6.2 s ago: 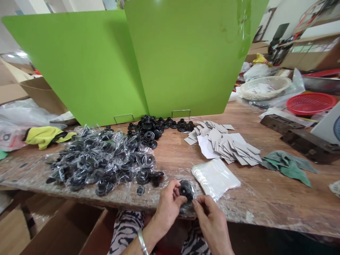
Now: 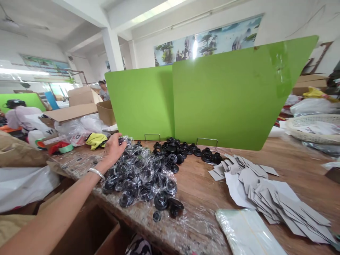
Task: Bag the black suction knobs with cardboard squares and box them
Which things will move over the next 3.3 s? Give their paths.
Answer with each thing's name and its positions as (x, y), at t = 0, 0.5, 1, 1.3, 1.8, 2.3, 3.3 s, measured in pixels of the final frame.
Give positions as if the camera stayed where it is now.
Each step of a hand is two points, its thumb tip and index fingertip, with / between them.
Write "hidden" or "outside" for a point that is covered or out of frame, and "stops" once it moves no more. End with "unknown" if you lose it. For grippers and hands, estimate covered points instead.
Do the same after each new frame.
clear plastic bag: hidden hidden hidden hidden (235, 231) (201, 228) (192, 247)
left hand: (125, 142)/(123, 136) (125, 146)/(125, 143) (133, 154)/(129, 149) (175, 209)/(178, 205) outside/(240, 236) (193, 235)/(195, 226) (194, 244)/(191, 254)

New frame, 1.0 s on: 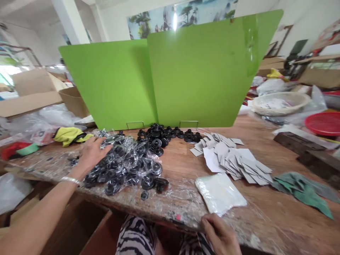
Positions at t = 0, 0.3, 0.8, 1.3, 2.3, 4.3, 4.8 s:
clear plastic bag: hidden hidden (209, 193) (181, 197) (174, 213) (171, 223) (177, 206)
left hand: (111, 144)/(106, 140) (158, 187)/(161, 183) (210, 210)/(212, 195) (174, 204)/(176, 196) (175, 211)/(173, 218) (165, 211)/(168, 220) (167, 196)/(171, 201)
right hand: (206, 219)/(205, 224) (211, 185)/(213, 187) (214, 178)/(214, 185) (175, 210)/(170, 211) (169, 218)/(178, 224) unknown

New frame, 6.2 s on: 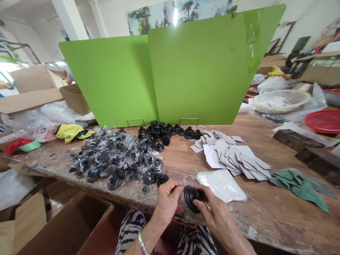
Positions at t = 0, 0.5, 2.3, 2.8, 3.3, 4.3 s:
black suction knob: (192, 198) (191, 213) (118, 140) hidden hidden hidden
clear plastic bag: (186, 195) (186, 208) (119, 140) hidden hidden hidden
clear plastic bag: hidden hidden hidden (215, 185) (209, 183) (174, 226)
left hand: (182, 185)/(186, 191) (183, 185)/(188, 188) (119, 138)/(119, 142) (142, 159)/(141, 161) (214, 208)/(214, 190) (172, 196)/(173, 195)
right hand: (198, 199)/(194, 190) (198, 215)/(192, 202) unknown

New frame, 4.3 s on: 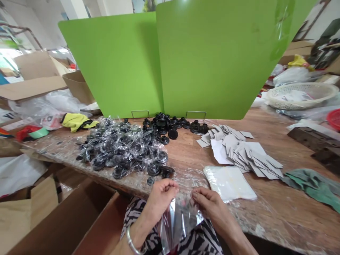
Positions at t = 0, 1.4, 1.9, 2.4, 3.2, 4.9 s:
black suction knob: (173, 134) (173, 134) (173, 134) (173, 134) (186, 163) (184, 194)
clear plastic bag: (180, 218) (171, 220) (168, 230) (167, 192) (179, 198) (181, 200)
left hand: (178, 189)/(178, 188) (167, 207)/(171, 216) (155, 229)/(160, 229) (157, 185)/(159, 191) (169, 182)/(171, 186) (176, 193)/(179, 199)
right hand: (191, 191)/(192, 200) (175, 228)/(171, 222) (167, 237)/(172, 241) (173, 158)/(171, 159) (192, 171)/(188, 172) (182, 199)/(184, 189)

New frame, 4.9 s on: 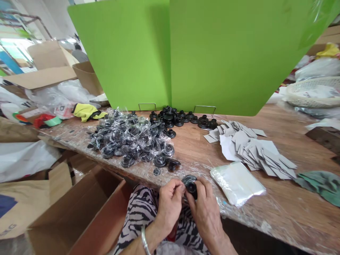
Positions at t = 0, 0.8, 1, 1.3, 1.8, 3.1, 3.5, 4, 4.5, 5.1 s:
black suction knob: (190, 186) (186, 195) (190, 209) (173, 139) (171, 152) stops
clear plastic bag: (187, 191) (187, 196) (191, 206) (173, 142) (171, 151) stops
clear plastic bag: hidden hidden hidden (238, 177) (227, 177) (186, 183) (181, 189) (183, 201) (183, 201) (176, 207)
left hand: (183, 184)/(185, 190) (179, 181)/(184, 190) (184, 176)/(187, 187) (171, 141)/(175, 146) (173, 158)/(174, 156) (177, 179)/(179, 177) (169, 178)/(168, 176) (177, 195)/(178, 199) (171, 201)/(181, 197) (172, 192)/(175, 202)
right hand: (189, 190)/(191, 181) (194, 208)/(196, 206) (202, 208)/(197, 207) (231, 184)/(227, 177) (231, 171)/(228, 173) (196, 186)/(193, 183) (195, 182)/(201, 193) (187, 193)/(194, 200) (189, 197)/(195, 205) (181, 214)/(180, 210)

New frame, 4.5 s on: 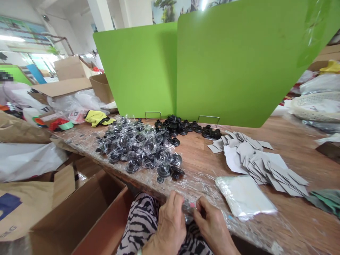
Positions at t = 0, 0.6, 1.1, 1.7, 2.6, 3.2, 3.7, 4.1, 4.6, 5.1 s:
black suction knob: hidden hidden hidden hidden (194, 199) (200, 197) (209, 204) (184, 153) (181, 160) (181, 160)
clear plastic bag: (188, 210) (181, 216) (169, 206) (174, 190) (186, 203) (200, 204) (209, 201) (185, 151) (183, 158) (183, 158)
clear plastic bag: hidden hidden hidden hidden hidden hidden hidden (238, 190) (235, 189) (202, 193)
left hand: (176, 210)/(185, 206) (176, 200)/(180, 212) (166, 194)/(169, 191) (167, 179)/(168, 186) (184, 182)/(186, 188) (195, 193)/(199, 200) (205, 179)/(210, 189) (188, 161)/(192, 166) (233, 219)/(238, 204) (191, 196)/(196, 205)
right hand: (194, 207)/(200, 216) (185, 224)/(184, 220) (172, 211)/(171, 207) (180, 154)/(177, 155) (198, 197)/(192, 190) (203, 203)/(198, 196) (219, 195)/(216, 197) (245, 190)/(240, 189) (242, 181)/(239, 184) (216, 184)/(214, 191)

